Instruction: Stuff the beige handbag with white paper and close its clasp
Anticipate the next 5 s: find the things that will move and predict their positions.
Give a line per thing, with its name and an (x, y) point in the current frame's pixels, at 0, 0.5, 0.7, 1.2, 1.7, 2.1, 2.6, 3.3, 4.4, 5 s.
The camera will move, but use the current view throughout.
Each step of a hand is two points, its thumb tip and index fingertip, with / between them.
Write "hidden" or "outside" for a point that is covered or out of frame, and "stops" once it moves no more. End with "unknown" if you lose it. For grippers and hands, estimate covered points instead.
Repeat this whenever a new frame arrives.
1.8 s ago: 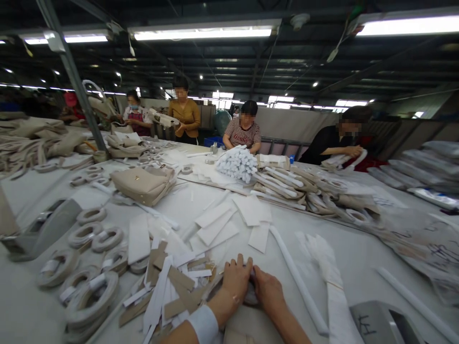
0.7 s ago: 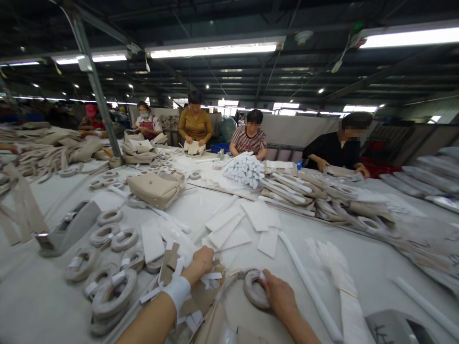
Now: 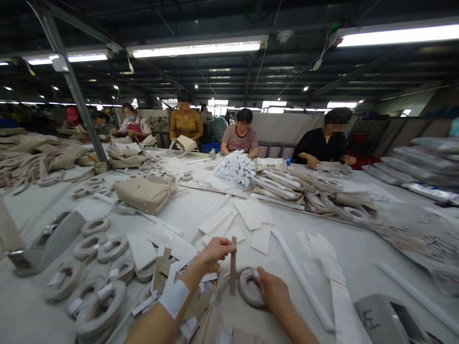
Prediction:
coiled beige strap: (252, 287) (253, 289) (253, 290) (253, 293) (252, 294) (251, 293) (250, 294) (250, 299) (250, 300) (251, 296)
narrow paper strip: (233, 266) (244, 272) (248, 274) (259, 281) (260, 285) (258, 281) (256, 281) (255, 283) (255, 283) (254, 276)

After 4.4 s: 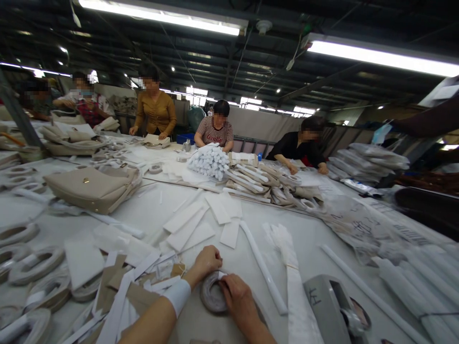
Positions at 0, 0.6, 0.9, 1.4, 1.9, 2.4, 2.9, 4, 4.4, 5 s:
left hand: (223, 261)/(218, 261) (223, 261)/(220, 263) (222, 262)/(220, 269) (222, 266)/(221, 272) (223, 264)/(217, 269) (220, 264)/(214, 267) (221, 267)/(217, 270) (218, 277)/(221, 271) (216, 277)/(219, 271) (215, 272)/(218, 271)
right hand: (225, 280)/(221, 284) (225, 269)/(222, 270) (225, 275)/(224, 265) (228, 270)/(225, 269) (233, 272)/(235, 281) (229, 274)/(226, 269) (225, 277)/(224, 266) (224, 271)/(220, 273) (224, 266)/(219, 269) (223, 266)/(220, 269)

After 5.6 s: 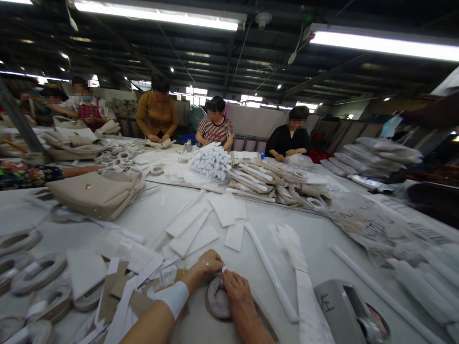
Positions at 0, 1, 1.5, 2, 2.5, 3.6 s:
narrow paper strip: (224, 271) (225, 275) (225, 278) (227, 275) hidden (225, 281)
left hand: (226, 263)/(222, 265) (228, 259)/(223, 262) (229, 259)/(223, 264) (224, 265)/(226, 270) (218, 281)/(224, 279) (220, 281)/(220, 276)
right hand: (231, 282)/(221, 272) (230, 283)/(222, 277) (228, 280)/(222, 273) (230, 281)/(227, 268) (227, 279)/(224, 278) (233, 283)/(230, 272)

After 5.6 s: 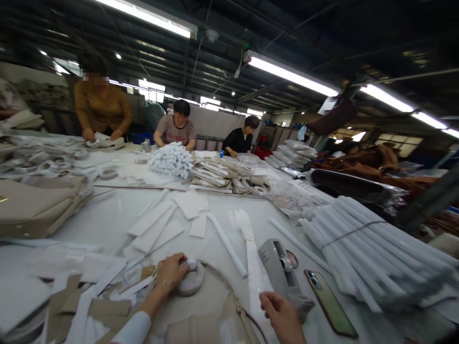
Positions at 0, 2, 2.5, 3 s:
right hand: (263, 296)/(260, 302) (197, 264)/(193, 260) unknown

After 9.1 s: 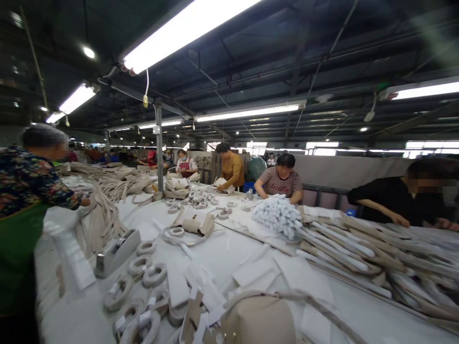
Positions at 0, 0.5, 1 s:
beige handbag with gold clasp: (258, 323) (258, 323) outside

